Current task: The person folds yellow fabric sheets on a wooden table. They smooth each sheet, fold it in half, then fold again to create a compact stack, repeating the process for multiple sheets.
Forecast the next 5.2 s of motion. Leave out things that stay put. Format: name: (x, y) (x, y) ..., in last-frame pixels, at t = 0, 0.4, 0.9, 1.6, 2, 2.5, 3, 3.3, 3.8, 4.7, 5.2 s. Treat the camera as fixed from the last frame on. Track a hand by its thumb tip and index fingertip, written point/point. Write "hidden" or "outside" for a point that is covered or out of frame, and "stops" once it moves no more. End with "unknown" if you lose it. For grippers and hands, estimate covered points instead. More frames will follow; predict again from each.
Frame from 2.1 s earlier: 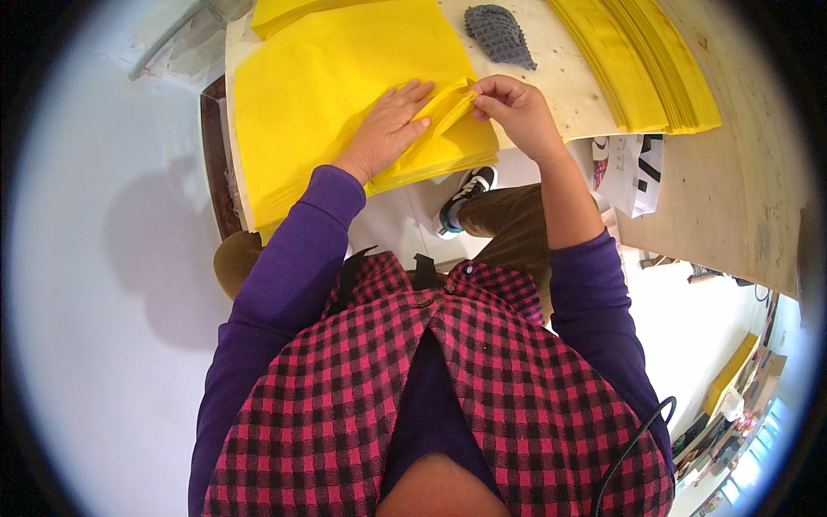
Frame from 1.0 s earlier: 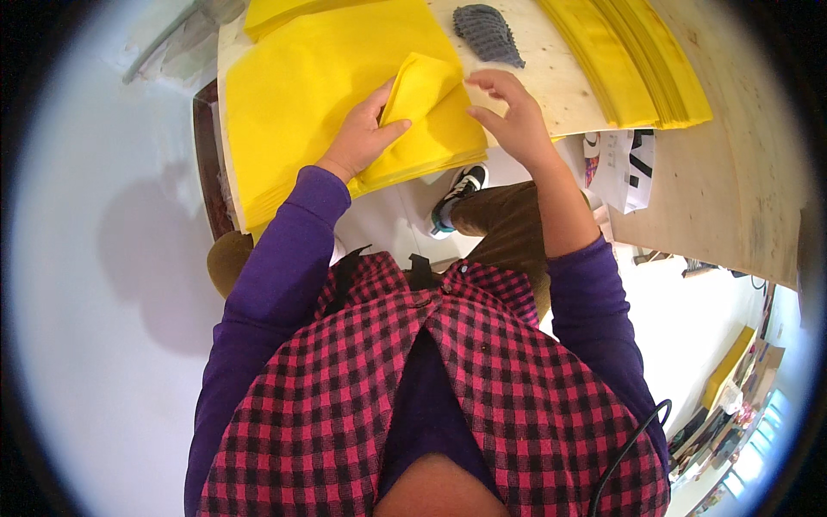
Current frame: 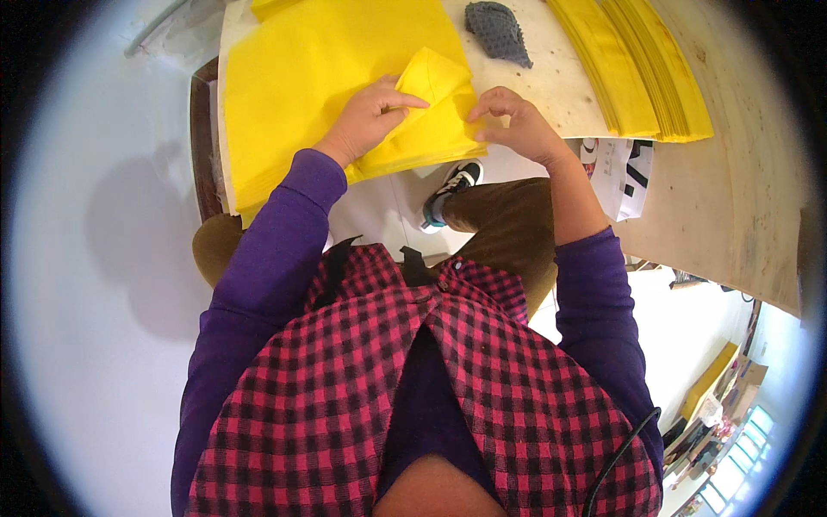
left hand: (404, 111)/(424, 105) (411, 118)/(426, 108) (419, 131)/(418, 112) (417, 123)/(400, 117) (413, 120)/(410, 102) (411, 119)/(429, 93) (419, 131)/(418, 117) (419, 130)/(411, 121) (422, 129)/(410, 121) (417, 114)/(427, 68) (420, 130)/(421, 116)
right hand: (478, 131)/(476, 118) (474, 116)/(476, 115) (461, 83)/(465, 83) (478, 137)/(479, 126) (477, 125)/(479, 122) (470, 104)/(473, 105) (468, 82)/(468, 80) (480, 104)/(480, 98) (469, 109)/(473, 93) (469, 96)/(467, 95) (465, 92)/(464, 91)

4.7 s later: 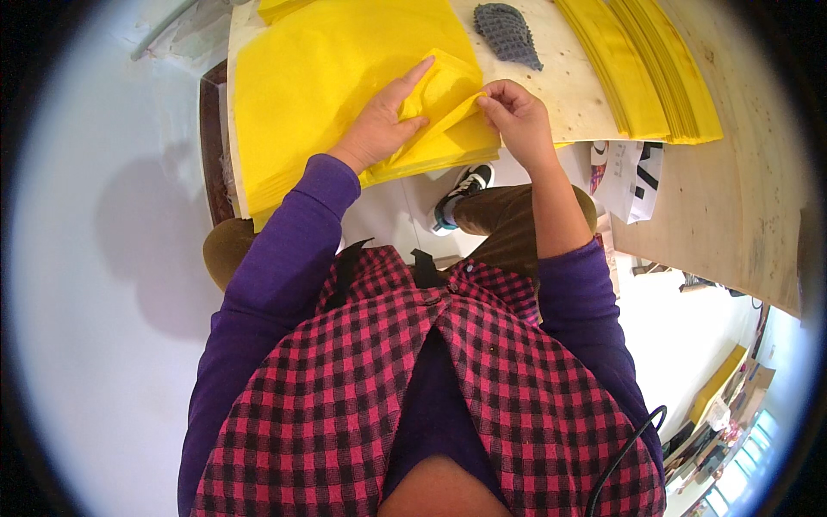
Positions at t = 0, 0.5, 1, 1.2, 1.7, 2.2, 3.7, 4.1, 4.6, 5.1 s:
left hand: (428, 118)/(437, 71) (431, 133)/(432, 119) (430, 135)/(422, 124) (430, 134)/(421, 124) (432, 123)/(419, 121) (422, 118)/(427, 78) (432, 131)/(419, 121) (431, 123)/(419, 115) (423, 112)/(429, 76) (429, 125)/(429, 115)
right hand: (480, 99)/(478, 98) (476, 95)/(475, 94) (481, 110)/(483, 113) (481, 96)/(487, 103) (478, 117)/(481, 117) (471, 109)/(470, 107) (478, 109)/(484, 94) (476, 114)/(478, 109) (475, 106)/(474, 101) (467, 97)/(470, 93)

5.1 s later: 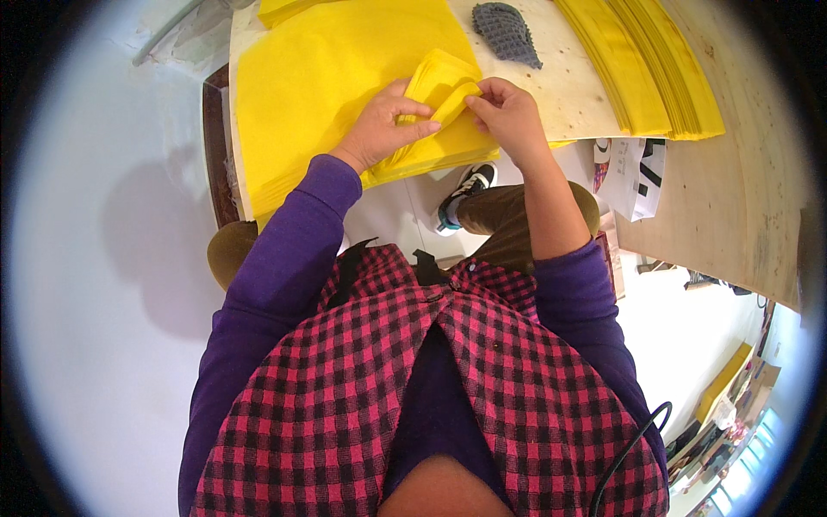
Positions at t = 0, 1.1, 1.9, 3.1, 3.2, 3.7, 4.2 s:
left hand: (429, 125)/(429, 116) (429, 129)/(419, 119) (432, 130)/(420, 119) (426, 126)/(415, 114) stops
right hand: (467, 97)/(469, 93) (471, 110)/(474, 97) (471, 109)/(476, 108) (497, 82)/(495, 85) (516, 81)/(513, 86) (509, 49)/(514, 50) (509, 96)/(506, 89)

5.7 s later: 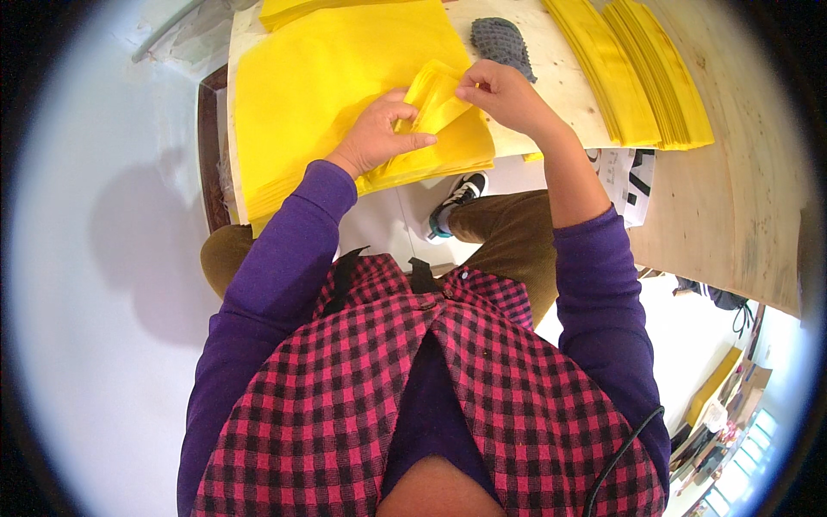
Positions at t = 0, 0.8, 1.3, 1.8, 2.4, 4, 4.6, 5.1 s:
bunch of yellow fabric sheets: (351, 103) (350, 100) (352, 100) (350, 100) (344, 91) (338, 78) (329, 66) (335, 82)
left hand: (428, 138)/(416, 128) (431, 147)/(439, 80) (395, 166)/(409, 110) (316, 190)/(315, 140) (250, 185)/(265, 158) (243, 155)/(240, 140) (223, 124)/(202, 98) (227, 142)/(208, 118)
right hand: (460, 91)/(465, 89) (467, 119)/(461, 67) (480, 111)/(463, 104) (481, 99)/(468, 85) (479, 92)/(472, 83) (475, 78)/(473, 81) (489, 58)/(481, 58) (478, 71)/(484, 81)

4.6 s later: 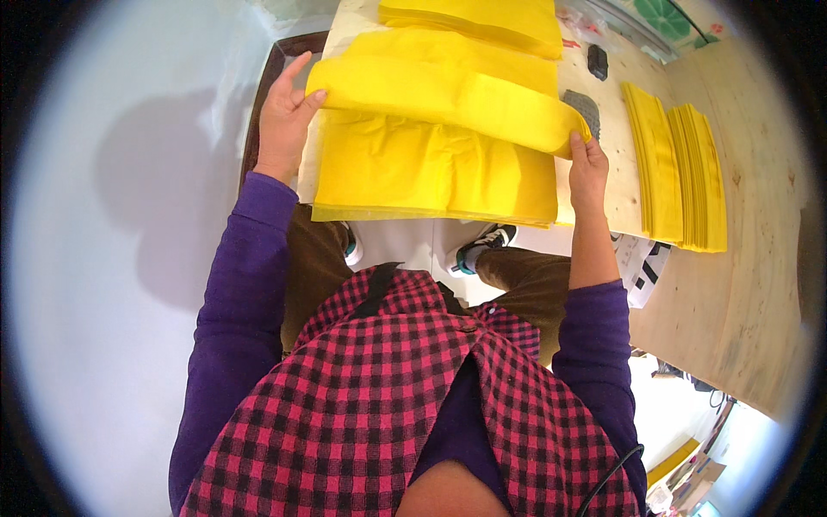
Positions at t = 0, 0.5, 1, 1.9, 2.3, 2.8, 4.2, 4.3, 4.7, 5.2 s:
bunch of yellow fabric sheets: (446, 85) (443, 102) stops
left hand: (325, 93)/(312, 57) (318, 112)/(306, 80) (330, 129)/(321, 103) (328, 111)/(324, 92) (329, 124)/(323, 103) (330, 123)/(327, 100) (329, 124)/(327, 103) (331, 124)/(328, 104) stops
right hand: (574, 132)/(565, 129) (560, 139)/(560, 148) (553, 149)/(556, 157) (552, 151)/(555, 158) (553, 152)/(551, 153) (562, 154)/(558, 153) (357, 153)/(382, 106) (386, 153)/(415, 110) unknown

